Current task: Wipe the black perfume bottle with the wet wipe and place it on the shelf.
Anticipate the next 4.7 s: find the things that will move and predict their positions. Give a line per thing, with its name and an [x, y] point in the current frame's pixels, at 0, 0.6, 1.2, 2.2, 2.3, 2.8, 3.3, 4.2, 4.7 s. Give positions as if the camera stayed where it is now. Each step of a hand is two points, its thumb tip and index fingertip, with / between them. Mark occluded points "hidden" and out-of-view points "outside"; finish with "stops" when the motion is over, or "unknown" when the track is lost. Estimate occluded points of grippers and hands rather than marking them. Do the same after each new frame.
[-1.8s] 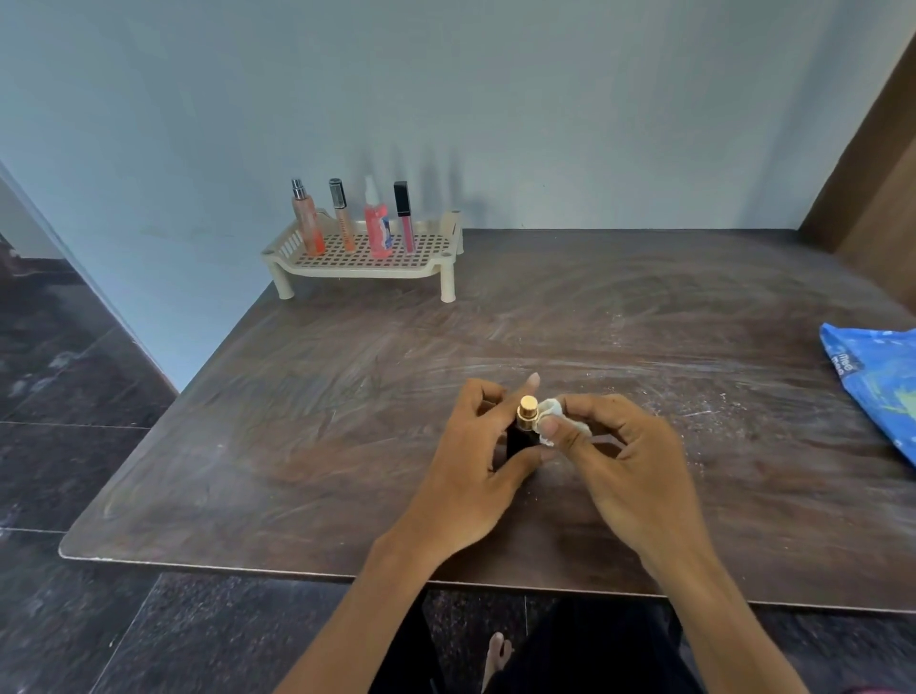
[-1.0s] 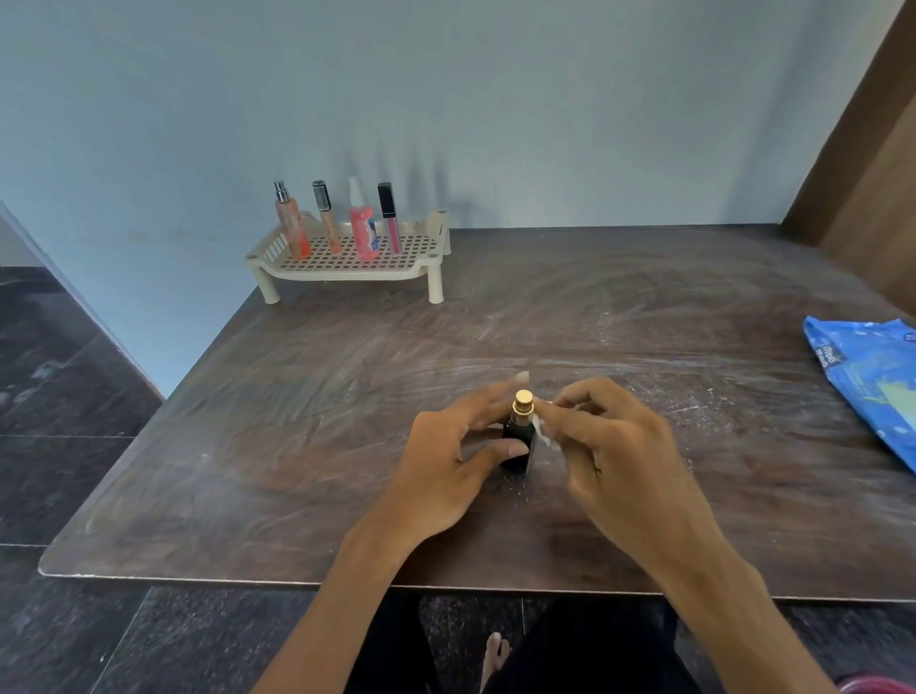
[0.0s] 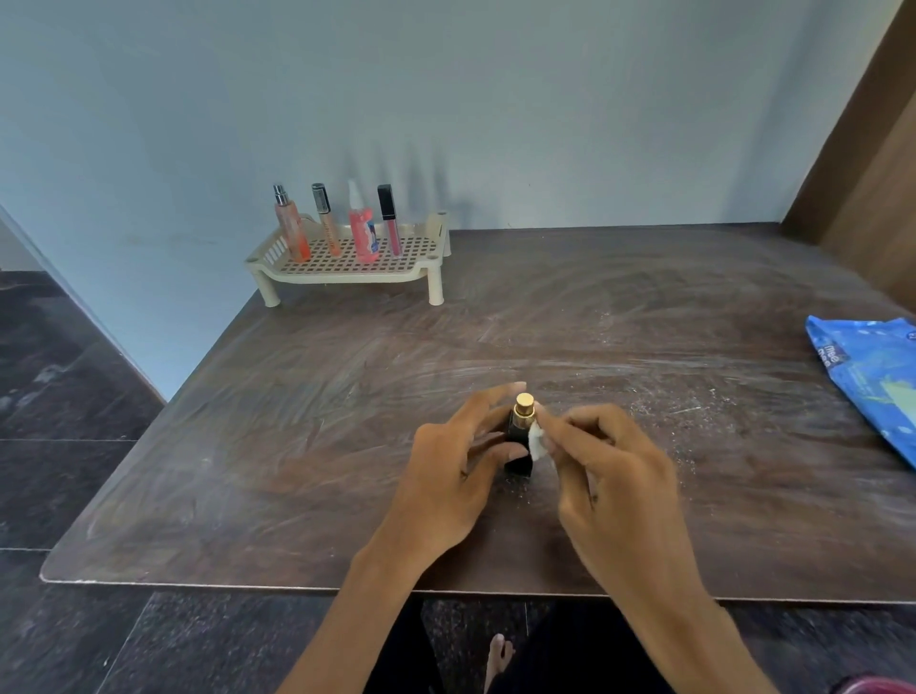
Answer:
black perfume bottle with gold top: [520, 434] [524, 432] [526, 434] [497, 413] [504, 421] [501, 427] [455, 405] [424, 271] [412, 200]
small white wet wipe: [538, 442] [539, 438] [550, 426] [585, 433] [568, 435] [549, 439] [533, 441] [461, 290] [442, 200]
left hand: [515, 440]/[520, 378] [528, 444]/[533, 400] [546, 445]/[540, 412] [504, 413]/[485, 396] [511, 422]/[490, 404] [527, 431]/[494, 410] [480, 409]/[460, 387] [420, 268]/[406, 241] [381, 238]/[405, 189]
right hand: [550, 444]/[531, 408] [546, 439]/[538, 402] [544, 450]/[543, 418] [603, 431]/[597, 419] [576, 440]/[571, 425] [558, 446]/[556, 418] [547, 442]/[523, 426] [421, 282]/[426, 275] [412, 211]/[422, 207]

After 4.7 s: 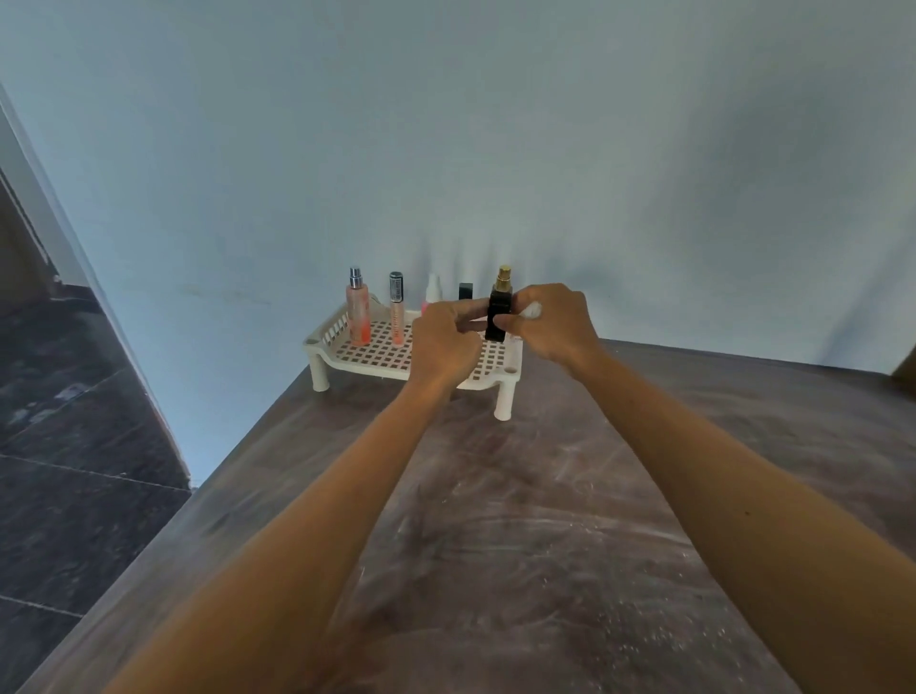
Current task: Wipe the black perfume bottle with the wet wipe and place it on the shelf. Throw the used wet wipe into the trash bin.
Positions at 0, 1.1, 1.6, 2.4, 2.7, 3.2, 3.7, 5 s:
black perfume bottle with gold top: [499, 308] [495, 336] stops
small white wet wipe: [531, 310] [528, 324] [581, 397] outside outside outside outside hidden
left hand: [461, 346]/[495, 297] [479, 367]/[482, 332] [550, 402]/[546, 372] [884, 684]/outside outside outside outside outside
right hand: [497, 318]/[506, 314] [501, 340]/[522, 337] [575, 386]/[571, 384] outside outside outside outside outside

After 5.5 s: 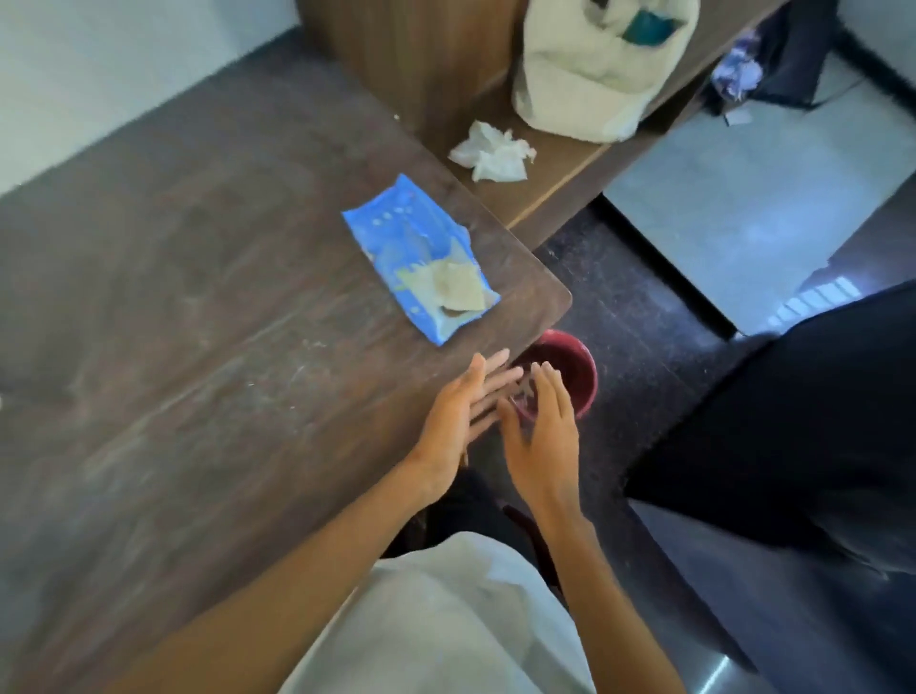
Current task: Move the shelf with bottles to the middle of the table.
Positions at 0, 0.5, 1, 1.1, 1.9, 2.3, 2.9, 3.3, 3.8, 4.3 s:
black perfume bottle with gold top: outside outside outside outside outside outside outside [144, 289] [199, 307] [197, 310]
cream plastic shelf with cosmetic bottles: outside outside outside outside outside outside outside [73, 359] [135, 377] [134, 377]
left hand: [482, 357]/[512, 353] [220, 443]/[208, 404] outside outside outside outside outside outside outside outside
right hand: [506, 404]/[535, 366] [247, 428]/[246, 342] outside outside outside outside outside [156, 270]/[146, 265] [213, 287]/[208, 277] [209, 280]/[214, 271]

